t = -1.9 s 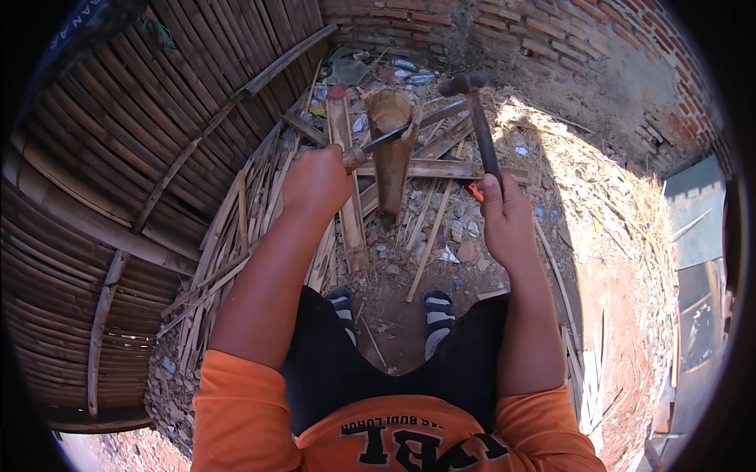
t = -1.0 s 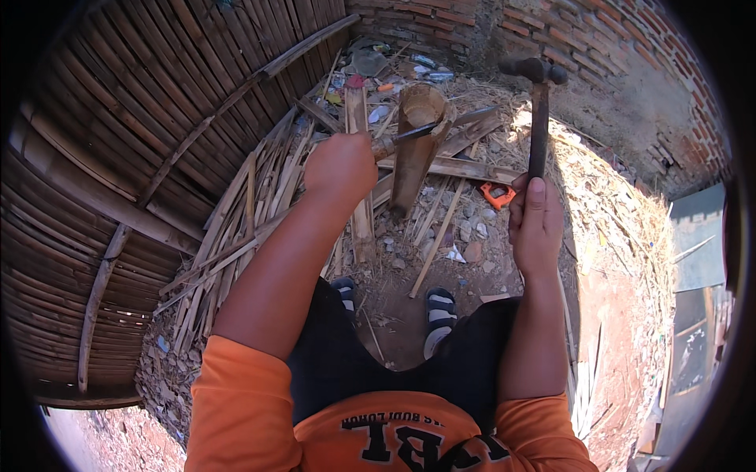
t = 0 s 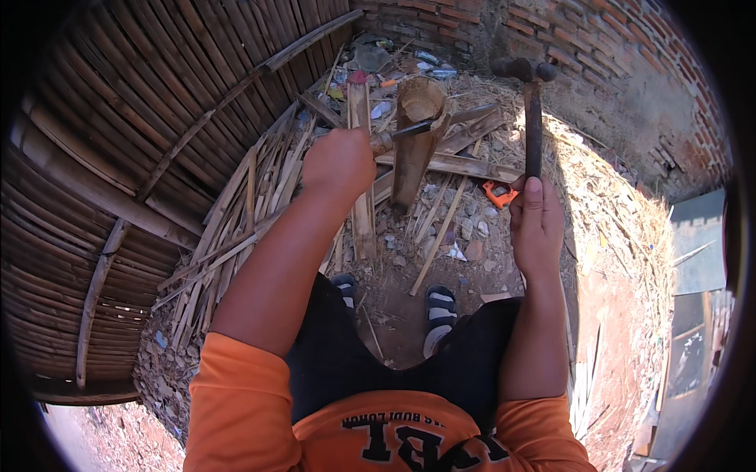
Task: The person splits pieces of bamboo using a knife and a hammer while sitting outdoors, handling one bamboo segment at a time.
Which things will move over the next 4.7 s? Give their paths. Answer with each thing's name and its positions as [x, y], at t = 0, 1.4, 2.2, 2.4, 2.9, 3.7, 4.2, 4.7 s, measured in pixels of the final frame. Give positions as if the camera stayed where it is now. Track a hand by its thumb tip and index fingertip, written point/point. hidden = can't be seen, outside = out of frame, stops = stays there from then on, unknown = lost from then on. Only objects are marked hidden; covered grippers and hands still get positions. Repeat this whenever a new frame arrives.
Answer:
hammer with dark handle: [533, 123] [494, 132] [482, 135] [507, 130] [494, 131] [511, 129] [477, 149] [520, 127]
long knife: [419, 127] [405, 127] [410, 132] [418, 134] [409, 134] stops
right hand: [530, 177]/[513, 194] [503, 184]/[494, 190] [500, 171]/[500, 173] [507, 175]/[504, 176] [510, 174]/[507, 185] [508, 175]/[503, 187] [491, 186]/[493, 192] [508, 176]/[501, 182]

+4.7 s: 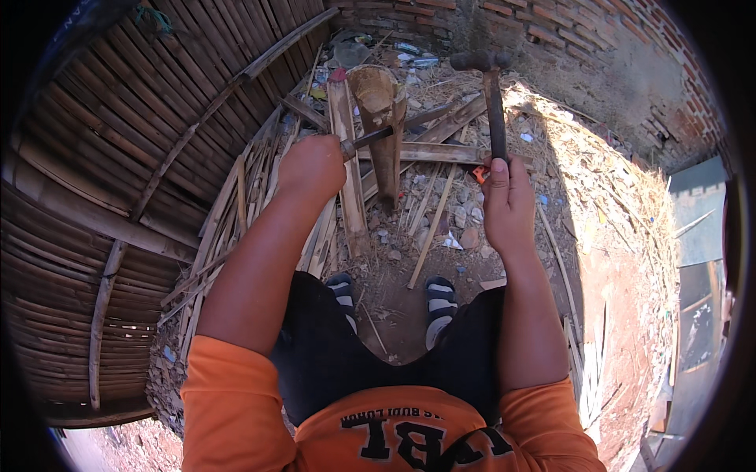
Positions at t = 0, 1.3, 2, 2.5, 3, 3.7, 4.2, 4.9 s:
hammer with dark handle: [495, 110] [446, 140] [444, 143] [481, 117] [435, 147] [434, 151] [427, 152] [450, 134]
long knife: [383, 131] [383, 141] [381, 144] [377, 146] [377, 148] [376, 151] [384, 151] [383, 142]
thick bamboo segment: [382, 138] [383, 138] [381, 140] [377, 139] [378, 137] [376, 136] [384, 130] [384, 120]
left hand: [331, 164]/[330, 160] [329, 170]/[329, 164] [331, 171]/[330, 165] [327, 176]/[327, 170] [329, 172]/[329, 167] [332, 177]/[331, 170] [350, 178]/[338, 171] [355, 173]/[340, 166]
right hand: [487, 162]/[482, 169] [458, 176]/[462, 190] [459, 178]/[465, 191] [477, 163]/[475, 176] [448, 180]/[456, 192] [450, 180]/[458, 192] [441, 183]/[450, 196] [460, 167]/[466, 179]

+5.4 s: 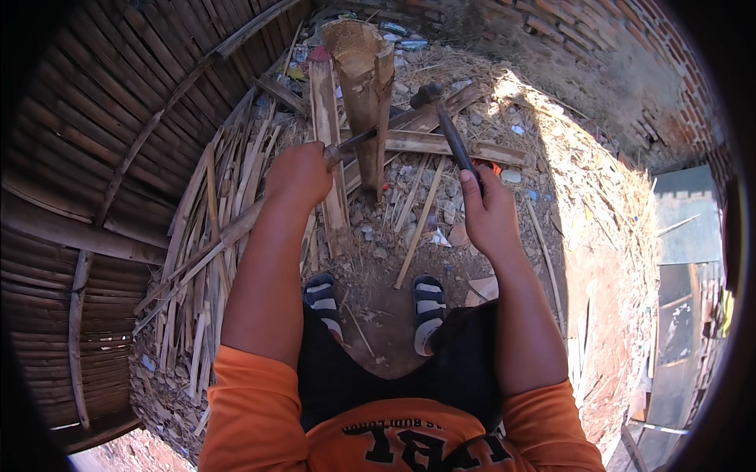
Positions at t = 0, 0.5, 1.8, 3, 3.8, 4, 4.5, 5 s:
hammer with dark handle: [449, 130] [467, 119] [448, 124] [455, 111] [442, 118] [433, 130] [424, 145] [420, 134]
right hand: [465, 172]/[468, 177] [468, 164]/[464, 171] [456, 166]/[458, 176] [462, 150]/[461, 165] [449, 155]/[452, 165] [442, 169]/[447, 179] [436, 178]/[439, 192] [432, 168]/[439, 178]

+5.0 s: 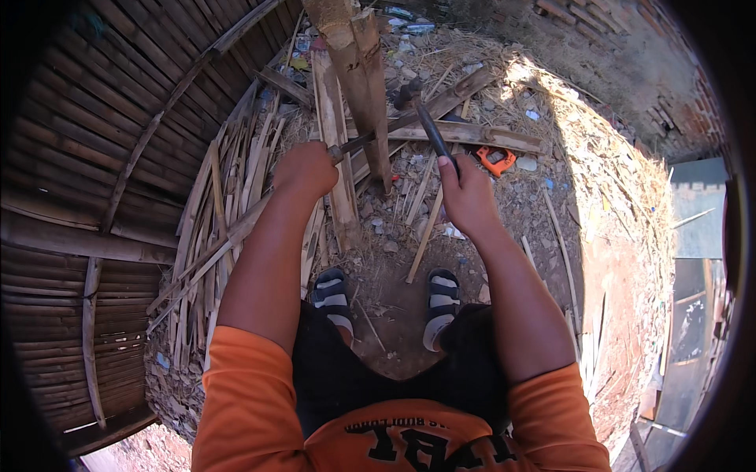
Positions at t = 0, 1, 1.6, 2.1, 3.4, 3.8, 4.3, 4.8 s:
hammer with dark handle: [428, 124] [435, 133] [447, 113] [452, 103] [421, 150] [426, 149] [428, 124] [447, 109]
right hand: [442, 161]/[450, 171] [443, 168]/[450, 178] [448, 148]/[452, 163] [446, 145]/[450, 157] [432, 175]/[442, 187] [437, 173]/[446, 183] [436, 161]/[443, 170] [443, 154]/[450, 161]

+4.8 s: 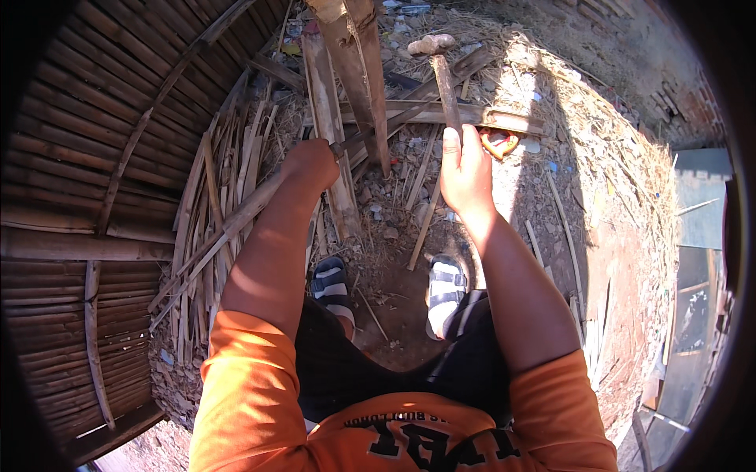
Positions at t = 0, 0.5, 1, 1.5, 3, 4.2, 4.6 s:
hammer with dark handle: [446, 90] [433, 114] [420, 135] [418, 141] [425, 136] [423, 140] [423, 131]
right hand: [443, 137]/[451, 144] [438, 153]/[448, 157] [432, 161]/[442, 168] [429, 168]/[438, 178] [436, 160]/[445, 175] [433, 161]/[444, 172] [431, 157]/[441, 167]

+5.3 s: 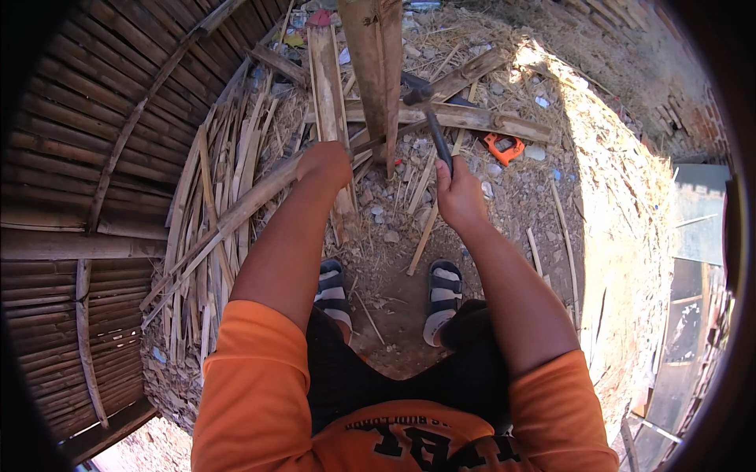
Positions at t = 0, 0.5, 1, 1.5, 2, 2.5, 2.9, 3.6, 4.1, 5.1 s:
hammer with dark handle: [436, 129] [432, 151] [442, 125] [459, 123] [429, 154] [435, 149] [437, 144] [471, 134] [515, 152] [419, 179]
long knife: [377, 142] [380, 150] [376, 147] [376, 150] [381, 153] [380, 156] [379, 155] [370, 165] [397, 162] [396, 164]
thick bamboo segment: [378, 76] [385, 79] [373, 79] [378, 82] [391, 83] [387, 84] [382, 84] [400, 80] [460, 76] [451, 77]
left hand: [336, 173]/[334, 165] [338, 175]/[337, 165] [335, 177]/[334, 167] [339, 178]/[337, 168] [344, 177]/[340, 171] [342, 180]/[338, 172] [342, 181]/[340, 173] [351, 184]/[343, 173] [381, 182]/[366, 174] [359, 190]/[357, 184]
right hand: [440, 161]/[448, 172] [441, 178]/[449, 187] [445, 158]/[451, 170] [448, 163]/[452, 178] [443, 172]/[451, 184] [442, 174]/[447, 186] [443, 169]/[450, 180] [471, 161]/[466, 180] [503, 193]/[482, 204] [424, 199]/[433, 205]

